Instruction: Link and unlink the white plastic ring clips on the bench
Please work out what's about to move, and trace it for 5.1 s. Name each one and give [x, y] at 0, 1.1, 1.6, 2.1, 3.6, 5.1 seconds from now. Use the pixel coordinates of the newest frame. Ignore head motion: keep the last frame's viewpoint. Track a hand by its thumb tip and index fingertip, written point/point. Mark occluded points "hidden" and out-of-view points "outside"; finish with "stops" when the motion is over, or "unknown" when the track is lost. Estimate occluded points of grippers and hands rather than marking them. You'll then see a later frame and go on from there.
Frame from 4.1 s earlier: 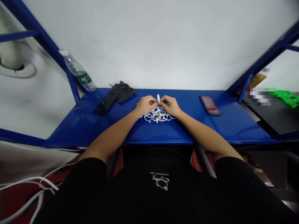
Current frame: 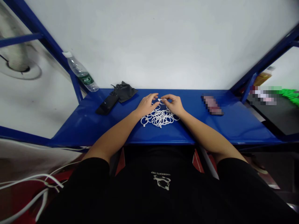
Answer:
white plastic ring clip: [162, 101] [163, 103] [164, 97] [175, 95] stops
left hand: [158, 103]/[159, 95] [160, 103]/[163, 103] [160, 102]/[162, 97] [160, 109]/[163, 110] [159, 108]/[160, 108] [160, 103]/[162, 103]
right hand: [162, 99]/[160, 99] [164, 103]/[162, 104] [168, 97]/[164, 95] [174, 97]/[172, 95] [162, 106]/[164, 106] [161, 103]/[160, 102]

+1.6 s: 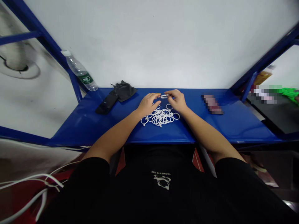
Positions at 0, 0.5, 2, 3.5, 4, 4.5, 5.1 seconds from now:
white plastic ring clip: [164, 96] [175, 94] stops
left hand: [159, 101]/[162, 96] [160, 108]/[162, 110] [159, 107]/[160, 107] [159, 102]/[162, 102] [160, 101]/[161, 100] [161, 105]/[163, 99] [159, 102]/[163, 103]
right hand: [168, 96]/[163, 94] [173, 96]/[172, 94] [162, 105]/[164, 105] [161, 102]/[159, 102] [161, 100]/[161, 101] stops

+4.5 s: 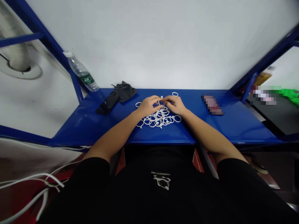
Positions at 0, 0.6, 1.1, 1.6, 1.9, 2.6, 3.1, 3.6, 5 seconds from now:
white plastic ring clip: [162, 101] [163, 101] [164, 104] [164, 103] [165, 103] [165, 104] [179, 94] hidden hidden
white plastic ring clip: hidden hidden hidden hidden hidden hidden hidden [159, 109] [162, 102]
left hand: [161, 105]/[163, 100] [159, 103]/[164, 103] [158, 103]/[163, 105] [162, 107]/[165, 104] [162, 110]/[166, 105] [163, 111]/[167, 106] [163, 112]/[164, 110] [159, 108]/[163, 108] [159, 102]/[162, 101]
right hand: [164, 102]/[162, 102] [163, 101]/[160, 100] [165, 104]/[162, 104] [166, 103]/[164, 104] [167, 103]/[164, 105] [167, 102]/[162, 104] [178, 93]/[175, 89] [168, 100]/[165, 98] [162, 103]/[163, 103]

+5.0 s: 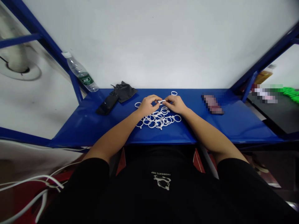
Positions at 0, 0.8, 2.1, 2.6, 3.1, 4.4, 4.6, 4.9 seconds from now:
white plastic ring clip: [162, 101] [165, 106] [161, 104] [161, 106] [174, 97] [178, 95] stops
left hand: [159, 102]/[162, 100] [161, 108]/[164, 104] [158, 104]/[162, 104] [157, 103]/[162, 105] [158, 107]/[160, 106] [162, 104]/[161, 104] [161, 104]/[161, 103] [162, 105]/[165, 105]
right hand: [162, 102]/[163, 103] [163, 104]/[162, 105] [160, 104]/[162, 107] [160, 106]/[160, 108] [176, 98]/[174, 94] [164, 99]/[162, 101] [164, 100]/[162, 101] [166, 101]/[166, 102]

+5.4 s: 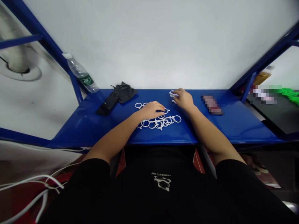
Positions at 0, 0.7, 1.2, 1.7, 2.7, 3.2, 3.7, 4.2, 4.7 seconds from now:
white plastic ring clip: [174, 96] [177, 99] [179, 102] stops
white plastic ring clip: [165, 111] [162, 108] [162, 108] [163, 103] [163, 107] [164, 101] [168, 100] [170, 97] [170, 97]
white plastic ring clip: [138, 105] [138, 105] [138, 105] [138, 105] [138, 105] [138, 105] [138, 105] [153, 108] [159, 105]
left hand: [164, 113]/[166, 112] [161, 111]/[160, 111] [161, 111]/[162, 110] [161, 110]/[163, 107] [162, 110]/[163, 108] [160, 108]/[163, 104] [145, 100]/[142, 97] [151, 106]/[151, 107] [156, 102]/[158, 103]
right hand: [175, 97]/[171, 93] [164, 107]/[165, 108] [162, 109]/[165, 109] [164, 103]/[161, 104] [166, 104]/[159, 105] [168, 101]/[160, 99] [169, 99]/[166, 96] [164, 103]/[161, 102] [158, 107]/[156, 103]

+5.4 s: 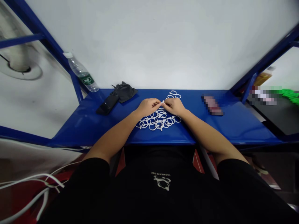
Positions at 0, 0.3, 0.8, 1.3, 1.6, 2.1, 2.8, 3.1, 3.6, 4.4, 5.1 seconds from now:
white plastic ring clip: [162, 103] [162, 104] [162, 104] [162, 106] [165, 109] [163, 105] [165, 101] [163, 102] [165, 105] [169, 100] hidden
white plastic ring clip: hidden hidden hidden hidden hidden hidden [145, 109] [145, 108] [149, 107] [153, 104] [159, 103]
left hand: [160, 104]/[160, 105] [159, 105]/[160, 105] [160, 105]/[159, 106] [160, 106]/[159, 107] [161, 107]/[159, 109] [152, 101]/[150, 100] [148, 103]/[144, 101] [145, 104]/[144, 105] [147, 106]/[149, 106] [151, 102]/[153, 102] [156, 102]/[159, 100]
right hand: [161, 104]/[165, 107] [163, 104]/[159, 103] [164, 105]/[159, 105] [165, 106]/[161, 106] [166, 106]/[163, 109] [167, 102]/[159, 101] [164, 99]/[162, 99] [165, 100]/[160, 99] [168, 102]/[163, 103] [171, 98]/[167, 95] [163, 103]/[159, 101]

